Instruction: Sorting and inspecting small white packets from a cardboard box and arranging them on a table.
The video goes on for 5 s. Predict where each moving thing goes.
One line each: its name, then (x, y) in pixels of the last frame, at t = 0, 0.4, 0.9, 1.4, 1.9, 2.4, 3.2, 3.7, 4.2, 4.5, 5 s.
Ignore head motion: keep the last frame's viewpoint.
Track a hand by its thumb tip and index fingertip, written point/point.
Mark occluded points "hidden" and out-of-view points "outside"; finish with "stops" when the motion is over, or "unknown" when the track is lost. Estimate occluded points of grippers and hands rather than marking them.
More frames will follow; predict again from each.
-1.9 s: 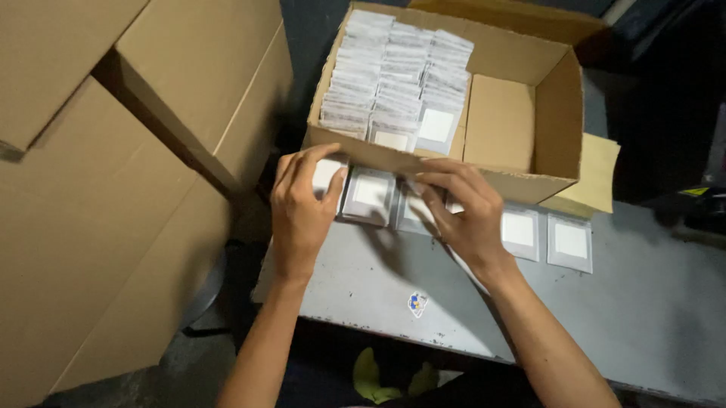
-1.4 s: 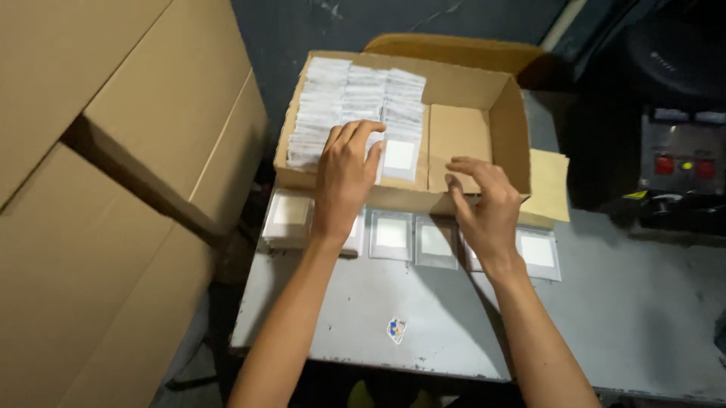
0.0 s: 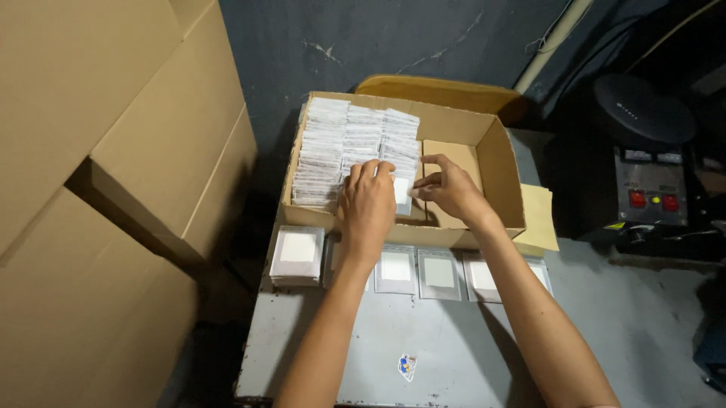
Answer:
small white packet in clear sleeve: (400, 194) (400, 192) (405, 190) (438, 171) (464, 211) (478, 217) (483, 221) (476, 231) (471, 233) (468, 233) (454, 205)
left hand: (388, 180)/(393, 173) (390, 179)/(392, 172) (391, 178)/(393, 172) (421, 166)/(413, 151) (460, 192)/(455, 195) (471, 218)/(465, 206) (471, 219)/(461, 215) (465, 215)/(459, 216) (459, 209)/(446, 224) (474, 215)/(452, 224) (461, 210)/(443, 180)
right hand: (418, 196)/(422, 160) (411, 198)/(410, 171) (418, 190)/(417, 174) (454, 169)/(466, 154) (463, 218)/(475, 199) (485, 208)/(488, 200) (490, 206)/(493, 203) (478, 216)/(482, 199) (476, 211)/(476, 217) (466, 214)/(467, 215) (467, 218)/(470, 207)

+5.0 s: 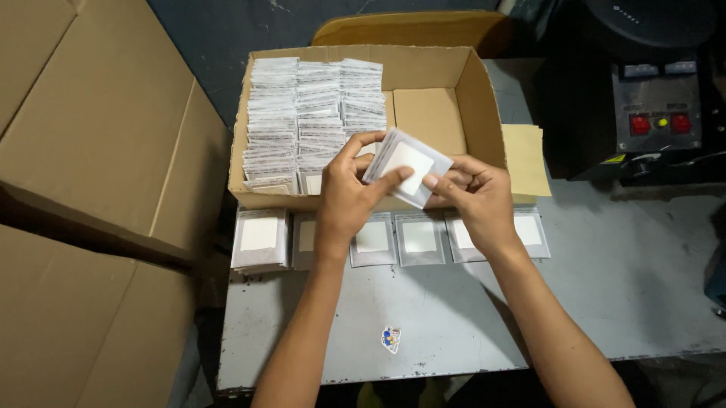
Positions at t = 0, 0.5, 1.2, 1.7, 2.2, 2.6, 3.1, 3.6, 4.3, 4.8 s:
small white packet in clear sleeve: (407, 168) (405, 158) (417, 195) (427, 178) (417, 187) (426, 208) (425, 206) (414, 194) (437, 170) (421, 162)
left hand: (411, 175)/(390, 140) (393, 156)/(383, 151) (407, 173)/(405, 178) (415, 169)/(406, 160) (410, 178)/(394, 131) (413, 201)/(411, 153) (409, 193)/(418, 161) (401, 162)/(401, 156) (422, 188)/(410, 152) (410, 175)/(401, 156)
right hand: (428, 180)/(432, 166) (433, 168)/(428, 179) (429, 178)/(431, 177) (416, 192)/(427, 170) (448, 161)/(446, 136) (425, 183)/(441, 145) (441, 163)/(433, 148) (418, 194)/(429, 143) (438, 175)/(460, 126) (421, 188)/(440, 142)

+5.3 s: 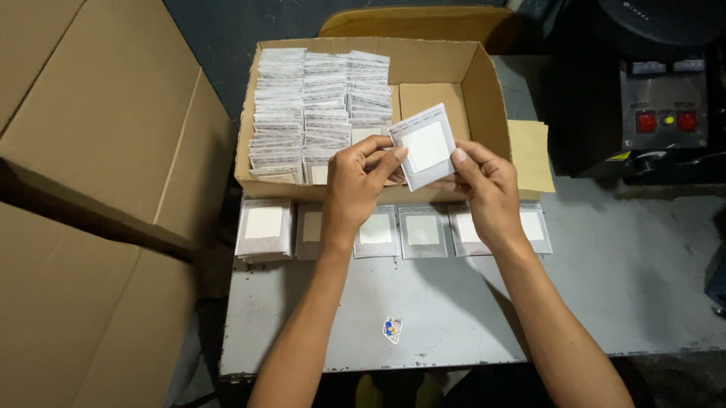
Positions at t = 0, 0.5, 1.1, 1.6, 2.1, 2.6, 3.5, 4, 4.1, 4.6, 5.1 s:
small white packet in clear sleeve: (425, 147) (431, 171) (423, 158) (389, 185) (314, 237) (305, 237) (297, 241) (303, 238) (302, 239) (316, 232) (316, 232)
left hand: (410, 149)/(410, 151) (414, 159)/(409, 159) (393, 172)/(396, 161) (273, 211)/(269, 202) (256, 244)/(252, 233) (264, 242)/(262, 233) (268, 244)/(263, 232) (271, 244)/(266, 233) (270, 245)/(265, 234) (228, 234)/(235, 222) (333, 152)/(334, 139)
right hand: (454, 151)/(442, 141) (433, 170)/(442, 157) (442, 166)/(446, 155) (405, 195)/(413, 174) (333, 238)/(333, 219) (322, 240)/(326, 219) (311, 268)/(300, 258) (309, 261)/(304, 256) (310, 264)/(303, 256) (397, 195)/(404, 194) (443, 175)/(438, 167)

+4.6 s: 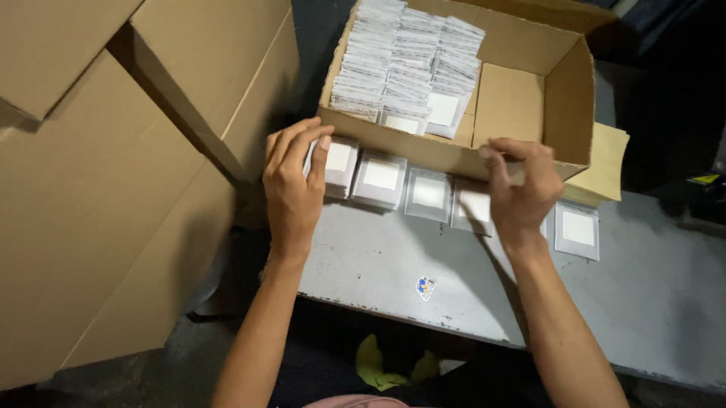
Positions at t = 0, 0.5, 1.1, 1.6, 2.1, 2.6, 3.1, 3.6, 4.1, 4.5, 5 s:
small white packet in clear sleeve: (442, 111) (442, 111) (442, 111) (438, 109) (443, 113) (451, 112) (492, 107) (504, 137) (510, 150) (500, 164) (490, 171)
left hand: (327, 138)/(333, 131) (430, 94)/(434, 81) (421, 87)/(430, 79) (420, 81)/(428, 75) (423, 82)/(427, 77) (422, 85)/(427, 79) (489, 106)/(477, 98) (501, 120)/(489, 115) (506, 125)/(498, 129) stops
right hand: (484, 146)/(492, 146) (531, 140)/(530, 130) (505, 124)/(505, 112) (467, 111)/(462, 82) (456, 111)/(474, 76) (472, 96)/(474, 89) (531, 86)/(541, 80) (533, 125)/(539, 119) (546, 124)/(545, 125) (505, 146)/(517, 134) (501, 159)/(512, 132)

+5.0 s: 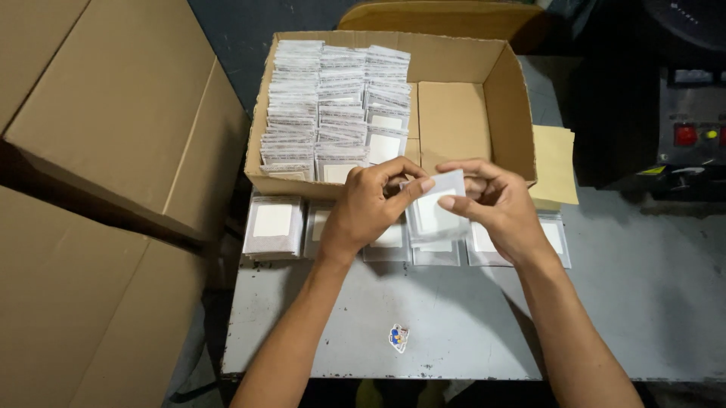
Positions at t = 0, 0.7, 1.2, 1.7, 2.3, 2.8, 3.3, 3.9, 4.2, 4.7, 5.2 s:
small white packet in clear sleeve: (438, 207) (439, 208) (438, 204) (453, 196) (452, 199) (462, 183) (461, 188) (446, 209) (448, 218) (436, 199) (432, 200)
left hand: (429, 183)/(429, 183) (418, 174)/(418, 192) (428, 188)/(419, 197) (427, 170)/(424, 172) (430, 191)/(429, 163) (442, 206)/(434, 183) (417, 186)/(424, 153) (430, 205)/(428, 149) (432, 211)/(434, 164) (425, 186)/(418, 148) (416, 163)/(414, 152)
right hand: (440, 205)/(446, 173) (453, 171)/(442, 184) (458, 177)/(450, 185) (449, 191)/(456, 158) (433, 205)/(448, 180) (448, 189)/(469, 174) (441, 198)/(460, 188) (461, 184)/(476, 143) (453, 178)/(468, 145) (439, 197)/(457, 145) (438, 205)/(451, 152)

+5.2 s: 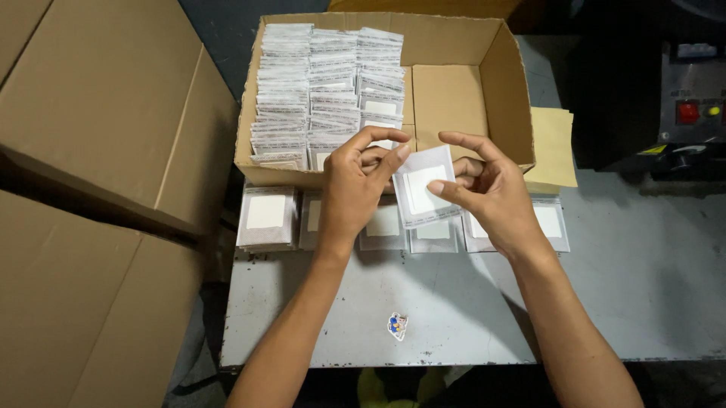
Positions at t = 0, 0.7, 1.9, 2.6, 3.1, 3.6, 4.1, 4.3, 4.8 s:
small white packet in clear sleeve: (428, 187) (445, 182) (423, 161) (415, 167) (413, 173) (369, 220) (315, 229) (311, 230) (308, 232)
left hand: (411, 148)/(408, 138) (430, 179)/(424, 140) (402, 159)/(378, 109) (400, 162)/(379, 117) (366, 151)/(369, 126) (230, 220)/(226, 206) (263, 240)/(252, 229) (265, 237)/(259, 226) (267, 238)/(262, 223)
right hand: (434, 192)/(447, 137) (439, 190)/(451, 142) (431, 178)/(448, 143) (433, 173)/(452, 154) (430, 178)/(439, 163) (385, 217)/(391, 201) (334, 231)/(335, 214) (328, 232)/(333, 214) (325, 232)/(335, 224)

